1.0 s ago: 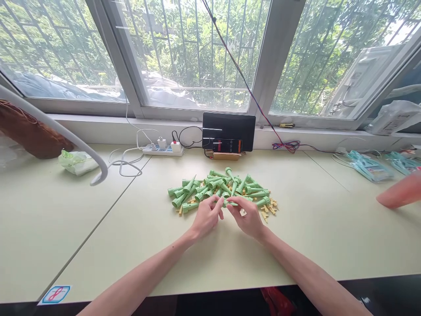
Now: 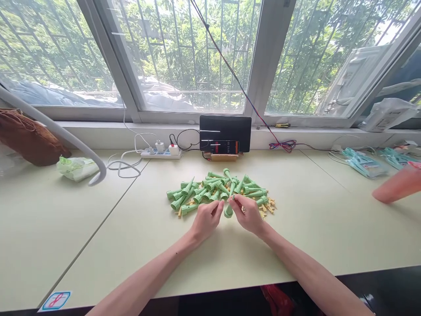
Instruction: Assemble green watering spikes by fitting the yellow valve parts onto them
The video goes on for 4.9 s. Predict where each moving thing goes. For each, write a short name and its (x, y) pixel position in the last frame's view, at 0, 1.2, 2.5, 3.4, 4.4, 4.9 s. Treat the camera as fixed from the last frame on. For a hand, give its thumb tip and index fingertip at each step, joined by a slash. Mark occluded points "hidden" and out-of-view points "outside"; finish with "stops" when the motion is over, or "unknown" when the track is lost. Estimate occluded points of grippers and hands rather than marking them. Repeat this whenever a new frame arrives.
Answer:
green watering spike with yellow valve: (230, 202) (240, 184) (244, 179) stops
left hand: (223, 204)/(217, 217) (228, 210)/(217, 221) stops
right hand: (232, 200)/(233, 209) (245, 171)/(249, 178) (251, 177)/(250, 175) (251, 180)/(252, 176) (252, 181)/(252, 174) (257, 179)/(254, 174)

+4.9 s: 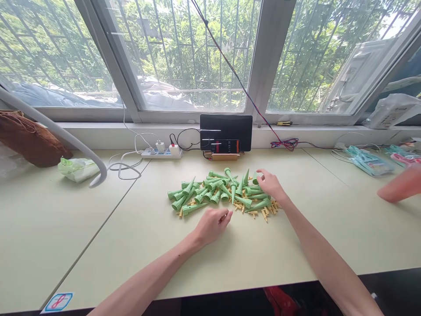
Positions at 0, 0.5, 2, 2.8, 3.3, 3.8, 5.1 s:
green watering spike: (256, 178) (249, 175) (213, 190) (218, 192) (219, 194) (220, 195) (217, 190)
left hand: (230, 213)/(220, 225) (225, 203)/(227, 212) (221, 198)/(217, 194) (225, 202)/(220, 197) (227, 204)/(221, 197) (227, 205)/(222, 197) (226, 199)/(224, 198)
right hand: (259, 178)/(256, 173) (258, 178)/(254, 174) (249, 185)/(246, 183) (238, 199)/(232, 198) (239, 201)/(238, 207) (238, 206)/(235, 207) (234, 202)/(228, 200)

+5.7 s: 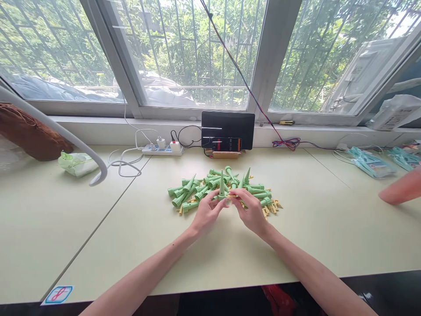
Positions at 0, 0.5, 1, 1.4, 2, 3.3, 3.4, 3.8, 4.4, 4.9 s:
green watering spike: (222, 187) (223, 191) (223, 192) (223, 193) (224, 191) (224, 191) (223, 191) (224, 191) stops
left hand: (228, 200)/(227, 192) (230, 202)/(226, 196) stops
right hand: (234, 198)/(229, 194) (235, 198)/(230, 194) (234, 199)/(230, 196) (234, 199)/(230, 196) (234, 198)/(231, 194) (234, 198)/(229, 198) (232, 200)/(229, 196) (232, 200)/(229, 198) (234, 197)/(234, 205) (233, 198)/(230, 195)

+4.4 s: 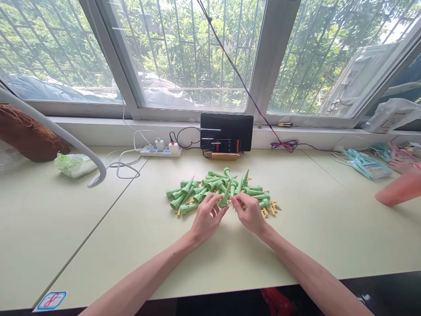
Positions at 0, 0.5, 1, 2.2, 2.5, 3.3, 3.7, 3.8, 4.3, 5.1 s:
left hand: (226, 207)/(226, 200) (227, 205)/(225, 199) (226, 204)/(223, 199) (226, 204)/(224, 198) (226, 204)/(224, 198) (225, 203)/(223, 198) (224, 201)/(223, 197) (224, 200)/(222, 196) (222, 198)/(223, 197) (226, 204)/(225, 197)
right hand: (233, 199)/(233, 207) (232, 200)/(229, 196) (231, 200)/(226, 194) (231, 200)/(230, 206) (231, 200)/(230, 206) (230, 201)/(227, 198) (230, 202)/(227, 197) (229, 203)/(226, 197) (229, 202)/(226, 198) (233, 200)/(231, 207)

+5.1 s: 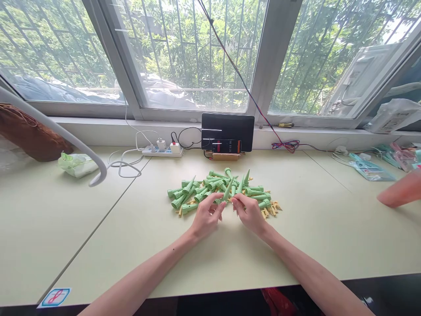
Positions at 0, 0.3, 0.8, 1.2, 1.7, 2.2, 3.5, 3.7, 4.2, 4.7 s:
right hand: (233, 200)/(232, 207) (235, 198)/(236, 208) (231, 200)/(230, 192) (231, 200)/(228, 195) (232, 199)/(230, 204) (231, 201)/(228, 198) (234, 198)/(236, 209) (234, 198)/(237, 209) (231, 202)/(227, 196) (232, 200)/(229, 202)

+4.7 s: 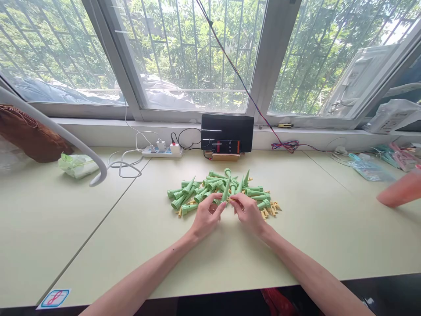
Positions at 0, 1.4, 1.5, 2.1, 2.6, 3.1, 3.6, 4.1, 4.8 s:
right hand: (232, 201)/(229, 202) (231, 202)/(230, 206) (233, 200)/(233, 208) (230, 202)/(229, 193) (230, 202)/(228, 200) (231, 201)/(231, 210) (228, 205)/(225, 199) (229, 204)/(226, 202) (233, 200)/(233, 209)

